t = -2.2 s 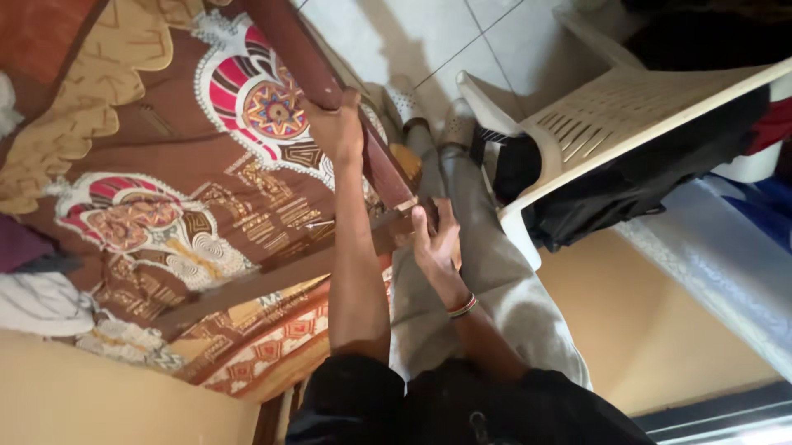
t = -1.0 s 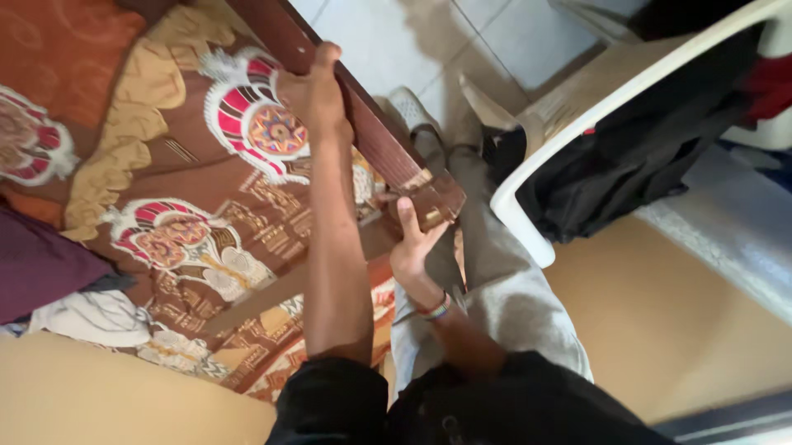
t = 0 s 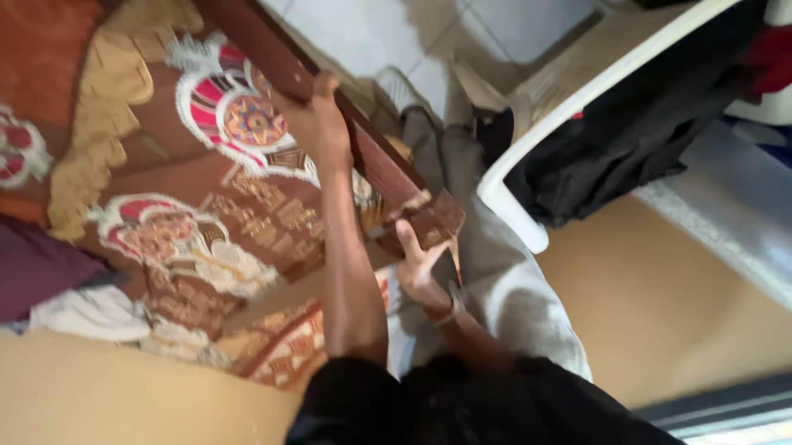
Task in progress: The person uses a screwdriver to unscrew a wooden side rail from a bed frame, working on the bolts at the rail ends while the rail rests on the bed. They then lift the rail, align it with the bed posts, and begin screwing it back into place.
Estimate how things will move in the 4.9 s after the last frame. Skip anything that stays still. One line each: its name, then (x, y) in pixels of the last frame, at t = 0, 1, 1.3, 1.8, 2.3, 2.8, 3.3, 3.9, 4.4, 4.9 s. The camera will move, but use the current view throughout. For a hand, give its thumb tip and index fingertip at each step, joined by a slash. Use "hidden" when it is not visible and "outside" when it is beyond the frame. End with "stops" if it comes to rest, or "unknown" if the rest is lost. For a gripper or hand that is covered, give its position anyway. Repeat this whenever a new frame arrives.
dark wooden rail and post assembly: (398, 183) (412, 211) (415, 212) (337, 260) (278, 325) (263, 334) (238, 364) (132, 353) outside hidden
left hand: (331, 78)/(287, 74) (368, 127)/(328, 133) (343, 237)/(341, 236) (376, 305)/(378, 289) outside/(303, 407) outside/(336, 423) outside/(286, 423) outside outside unknown
right hand: (418, 245)/(409, 216) (399, 189)/(396, 178) (376, 165)/(378, 181) (307, 188)/(306, 215) (259, 273)/(239, 266) (236, 299)/(214, 279) (226, 307)/(204, 292) (24, 339)/(14, 320) unknown

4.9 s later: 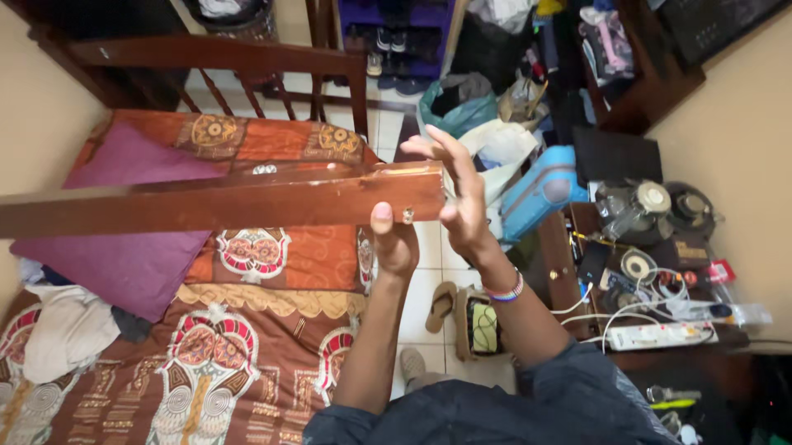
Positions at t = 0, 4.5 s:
dark wooden rail and post assembly: (384, 192) outside
left hand: (383, 212)/(360, 169) outside
right hand: (460, 216)/(440, 132) outside

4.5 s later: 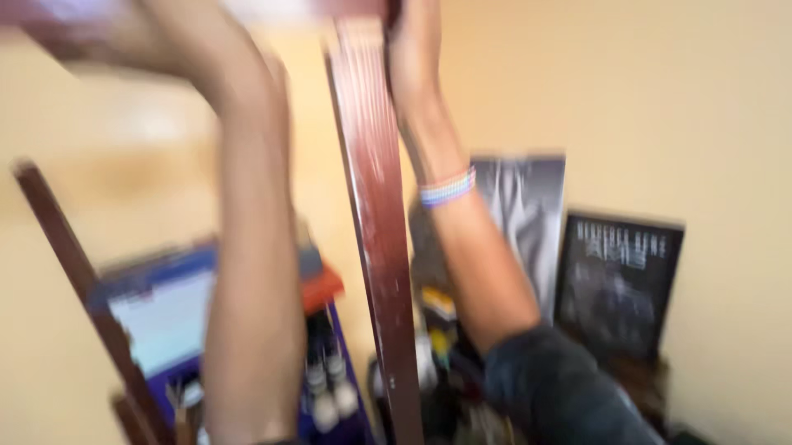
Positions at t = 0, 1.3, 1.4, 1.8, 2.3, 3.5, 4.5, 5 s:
dark wooden rail and post assembly: (361, 74) (395, 93) (397, 100) hidden hidden hidden hidden hidden

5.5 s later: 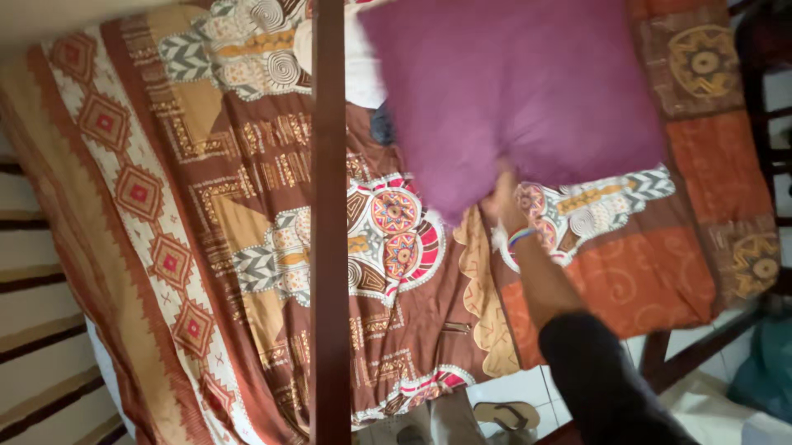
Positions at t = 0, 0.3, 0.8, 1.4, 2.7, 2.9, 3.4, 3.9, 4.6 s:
dark wooden rail and post assembly: (330, 358) (338, 394) (335, 440) (330, 425) (327, 411) (319, 391) (316, 417) outside outside
purple pillow: (514, 93) (385, 209) (362, 246) (362, 246) (239, 236) (305, 242) stops
left hand: (371, 429)/(350, 407) (357, 444)/(344, 414) (349, 435)/(337, 395) (331, 411)/(328, 394) (154, 212)/(130, 198) (159, 287)/(133, 270) outside/(286, 441) (332, 370)/(332, 362) (311, 383)/(310, 381)
right hand: (499, 154)/(485, 149) (342, 302)/(338, 289) (465, 408)/(463, 394) outside/(370, 436) (307, 435)/(336, 411) (298, 418)/(329, 392) outside/(349, 440) outside outside

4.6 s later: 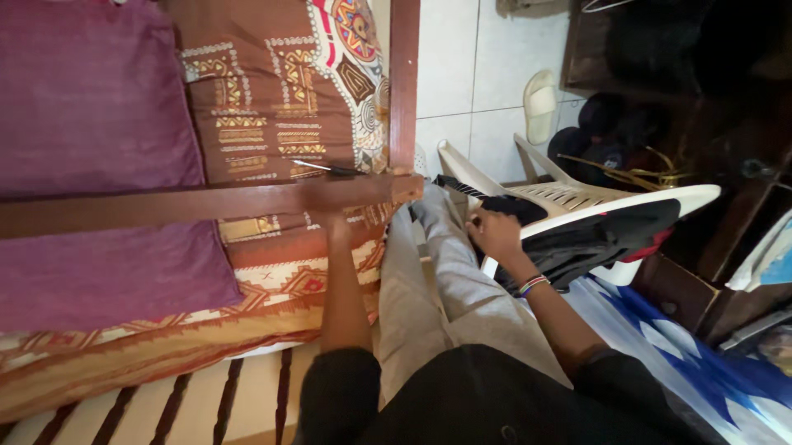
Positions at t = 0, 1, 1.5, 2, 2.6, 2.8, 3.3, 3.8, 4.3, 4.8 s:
black-handled screwdriver: (329, 168) (373, 241) (433, 250) (399, 254) (389, 250) (389, 251) (390, 252) (390, 237) (386, 249) (389, 243)
left hand: (319, 180)/(319, 181) (361, 223)/(362, 219) (416, 239)/(416, 238) (375, 204)/(383, 203) (382, 203)/(385, 204) (382, 203)/(384, 205) (383, 204)/(386, 206) (387, 212)/(396, 212) (382, 219)/(387, 210) (382, 220)/(385, 211)
right hand: (466, 226)/(473, 218) (420, 261)/(424, 240) (424, 258)/(424, 258) (391, 239)/(387, 247) (384, 233)/(379, 241) (385, 233)/(378, 240) (385, 231)/(379, 244) (377, 237)/(383, 237) (374, 231)/(370, 231) (389, 234)/(376, 239)

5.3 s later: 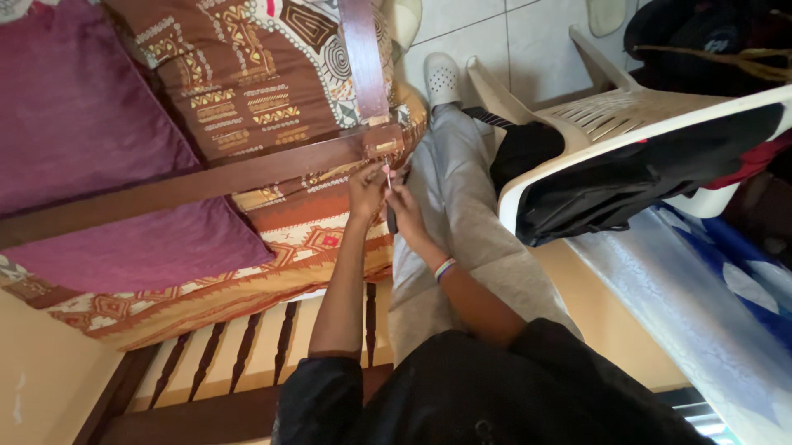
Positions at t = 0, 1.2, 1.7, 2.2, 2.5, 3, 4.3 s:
dark wooden rail and post assembly: (368, 141) (397, 119) (410, 104) (411, 101) (409, 100) (412, 102) (401, 122)
black-handled screwdriver: (390, 201) (415, 181) (430, 166) (423, 172) (429, 172) (433, 160) (422, 193)
metal bolt: (386, 159) (406, 150) (419, 135) (421, 133) (423, 132) (421, 132) (409, 156)
left hand: (386, 168)/(389, 163) (401, 72)/(376, 103) (414, 51)/(385, 86) (414, 49)/(385, 80) (416, 52)/(385, 82) (415, 54)/(386, 86) (403, 80)/(376, 108)
right hand: (388, 188)/(384, 191) (415, 182)/(419, 190) (431, 166)/(436, 180) (428, 163)/(422, 193) (414, 176)/(426, 168) (435, 163)/(437, 167) (423, 196)/(420, 218)

